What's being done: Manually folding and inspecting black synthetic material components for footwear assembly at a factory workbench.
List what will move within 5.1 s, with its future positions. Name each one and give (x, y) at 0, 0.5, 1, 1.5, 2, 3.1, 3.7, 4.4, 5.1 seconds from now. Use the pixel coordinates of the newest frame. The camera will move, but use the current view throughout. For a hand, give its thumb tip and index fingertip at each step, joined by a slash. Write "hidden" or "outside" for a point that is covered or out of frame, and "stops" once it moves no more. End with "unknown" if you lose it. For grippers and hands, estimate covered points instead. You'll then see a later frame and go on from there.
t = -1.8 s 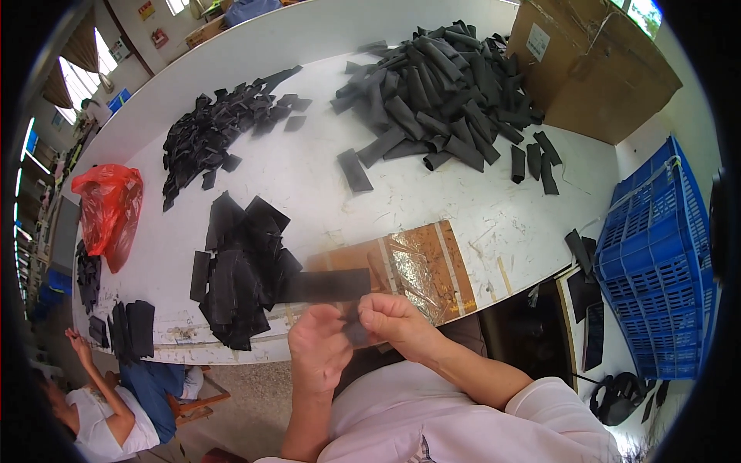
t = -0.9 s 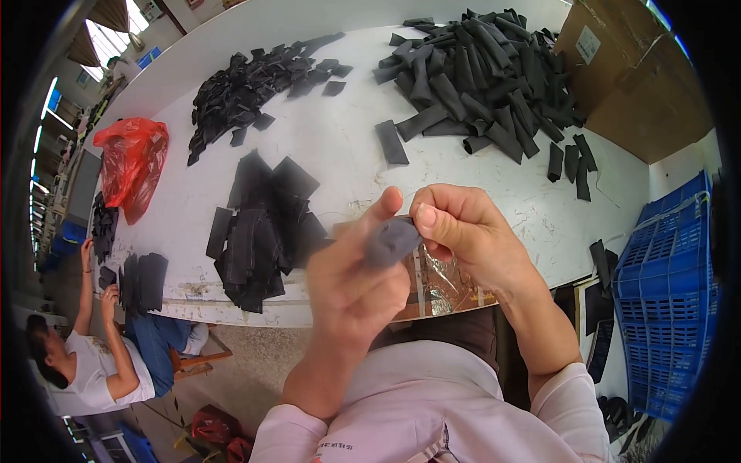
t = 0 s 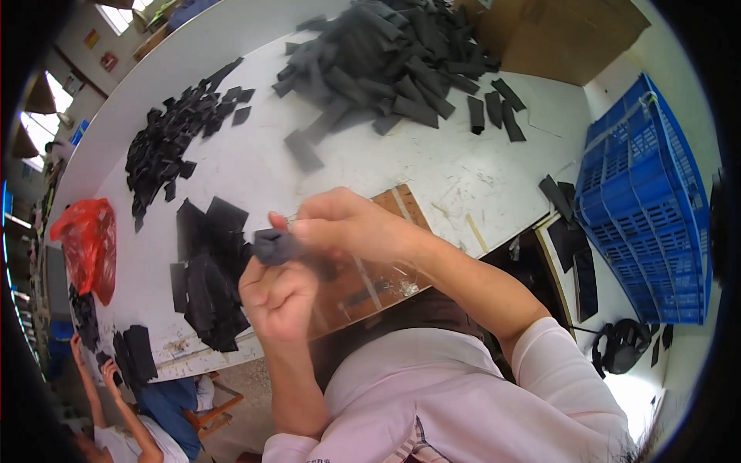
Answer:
black fabric sleeve: (276, 247) (263, 260) (268, 269) (286, 266) (341, 243) (354, 239) (366, 257) (339, 262) (459, 103)
black fabric sleeve: (300, 270) (300, 270) (300, 270) (300, 270) (300, 270) (300, 270) (300, 270) (324, 272) (351, 275)
left hand: (259, 246)/(250, 259) (255, 258)/(266, 219) (292, 257)/(291, 262) (297, 259)/(300, 255) (300, 252)/(307, 244) (333, 245)/(335, 238) (327, 253)/(326, 234) (281, 253)/(295, 248) (351, 284)/(338, 278)
right hand: (291, 227)/(317, 250) (329, 211)/(332, 230) (327, 269)/(333, 255) (332, 267)/(338, 256) (327, 268)/(346, 249) (344, 268)/(348, 255) (347, 268)/(358, 257) (340, 275)/(362, 264) (343, 314)/(339, 301)

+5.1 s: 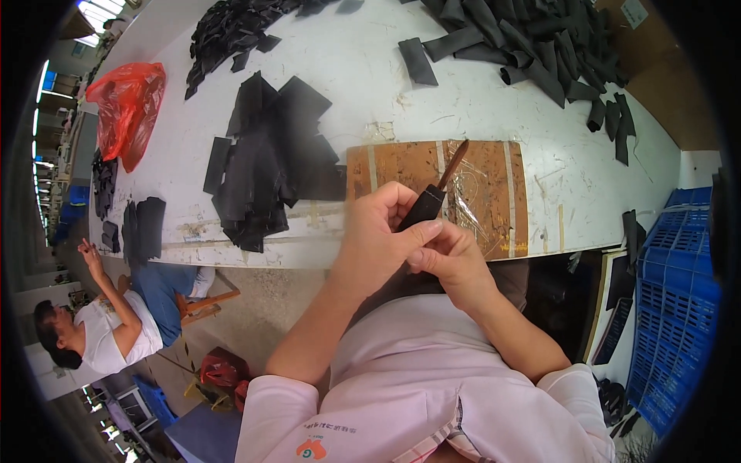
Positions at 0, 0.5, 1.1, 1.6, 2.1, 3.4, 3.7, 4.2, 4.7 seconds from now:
black fabric sleeve: (421, 212) (399, 239) (388, 240) (371, 237) (368, 227) (429, 380) (429, 167) (432, 176) (435, 174)
left hand: (436, 224)/(424, 211) (365, 288)/(370, 255) (365, 274)/(372, 261) (377, 265)/(369, 262) (368, 255)/(362, 228) (322, 372)/(455, 314) (404, 161)/(425, 138) (416, 170)/(406, 140) (434, 173)/(430, 164)
right hand: (414, 254)/(411, 238) (416, 219)/(402, 233) (402, 219)/(385, 238) (383, 268)/(388, 258) (389, 247)/(390, 254) (513, 295)/(500, 254) (451, 152)/(453, 179) (441, 149)/(439, 172) (435, 196)/(456, 185)

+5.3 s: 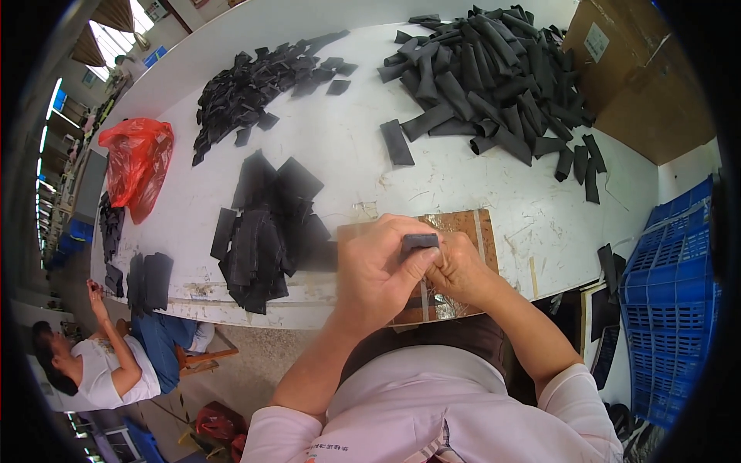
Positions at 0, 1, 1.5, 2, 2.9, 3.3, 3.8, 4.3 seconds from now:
black fabric sleeve: (419, 243) (509, 69) (498, 94) stops
black fabric sleeve: (298, 181) (298, 181) (291, 171) (366, 343) (377, 315) (366, 284) (383, 306) (403, 323)
left hand: (435, 252)/(430, 239) (344, 183)/(333, 176) (310, 183)/(308, 184) (373, 325)/(381, 322) (372, 324)/(372, 316) (382, 311)/(378, 309) (373, 309)/(370, 291) (402, 313)/(398, 294)
right hand: (410, 268)/(418, 259) (500, 107)/(459, 154) (449, 262)/(433, 288) (373, 328)/(380, 306) (407, 302)/(419, 284) (398, 307)/(401, 302) (396, 312)/(402, 319) (412, 309)/(420, 306)

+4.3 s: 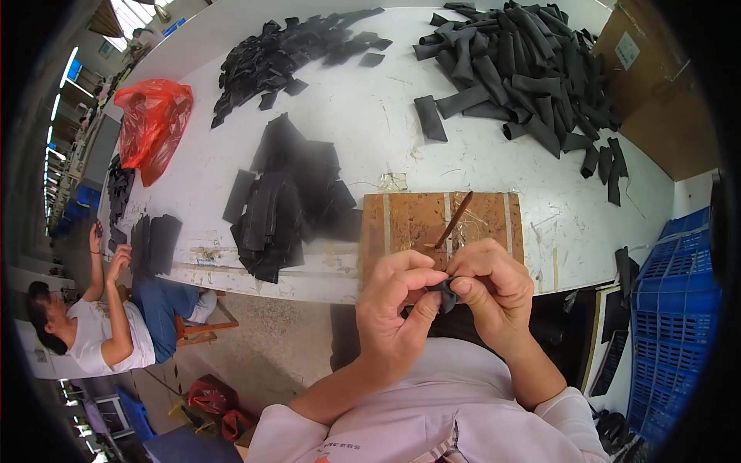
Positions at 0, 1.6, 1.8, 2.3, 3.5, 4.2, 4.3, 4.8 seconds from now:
black fabric sleeve: (445, 295) (432, 210) (438, 223) (467, 225) hidden hidden hidden hidden
stack of flat black fabric pieces: hidden (293, 130) (293, 130) (293, 130) (282, 134) (388, 200) (393, 207) (395, 214)
left hand: (439, 286)/(437, 265) (431, 209)/(433, 192) (432, 222)/(432, 210) (485, 231)/(475, 217) (298, 142)/(276, 133) (390, 244)/(385, 217) (398, 269)/(390, 237) (386, 252)/(394, 241)
right hand: (451, 282)/(459, 280) (435, 235)/(461, 214) (440, 246)/(466, 235) (450, 242)/(456, 235) (556, 149)/(520, 161) (498, 248)/(477, 267) (490, 258)/(471, 277) (472, 274)/(456, 291)

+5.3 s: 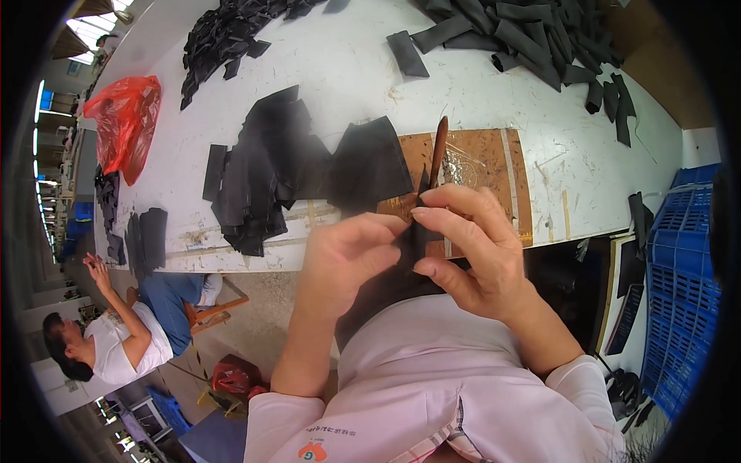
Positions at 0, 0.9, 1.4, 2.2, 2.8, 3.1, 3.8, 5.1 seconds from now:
black fabric sleeve: (417, 231) (436, 299) (435, 204) (407, 243) (409, 252) (429, 248) (427, 163) (443, 157)
left hand: (395, 251)/(398, 241) (405, 287)/(411, 274) (405, 249)/(404, 245) (398, 271)/(390, 233) (390, 272)/(389, 241) (420, 255)/(403, 221) (395, 155)/(418, 127) (465, 180)/(459, 167)
right hand: (427, 260)/(430, 212) (427, 289)/(432, 277) (421, 262)/(426, 241) (424, 247)/(425, 233) (424, 244)/(421, 257) (451, 241)/(456, 242) (439, 136)/(446, 165) (434, 191)/(442, 184)

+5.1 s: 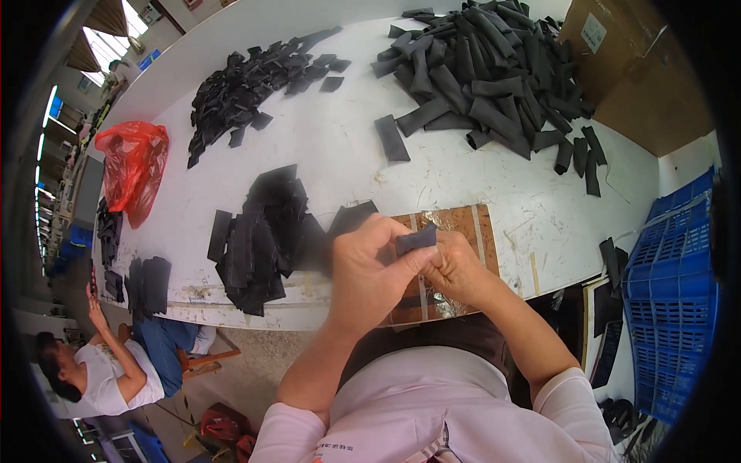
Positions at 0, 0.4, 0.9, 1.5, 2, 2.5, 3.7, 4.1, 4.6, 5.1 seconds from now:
black fabric sleeve: (416, 241) (387, 249) (380, 246) hidden hidden hidden hidden hidden hidden hidden
black fabric sleeve: hidden hidden hidden hidden hidden hidden (337, 260) (360, 293) (374, 343) (366, 285)
left hand: (432, 260)/(426, 251) (350, 251)/(369, 235) (347, 235)/(356, 227) (325, 283)/(328, 260) (330, 273)/(331, 266) (331, 266)/(331, 251) (341, 277)/(337, 276) (354, 303)/(350, 302) (353, 326)/(351, 321) (367, 312)/(363, 308)
right hand: (410, 267)/(417, 261) (406, 268)/(430, 258) (401, 266)/(429, 262) (422, 278)/(419, 298) (402, 290)/(405, 304) (380, 305)/(391, 302) (378, 302)/(386, 294) (368, 310)/(369, 295) (381, 318)/(376, 318) (380, 317)/(378, 310)

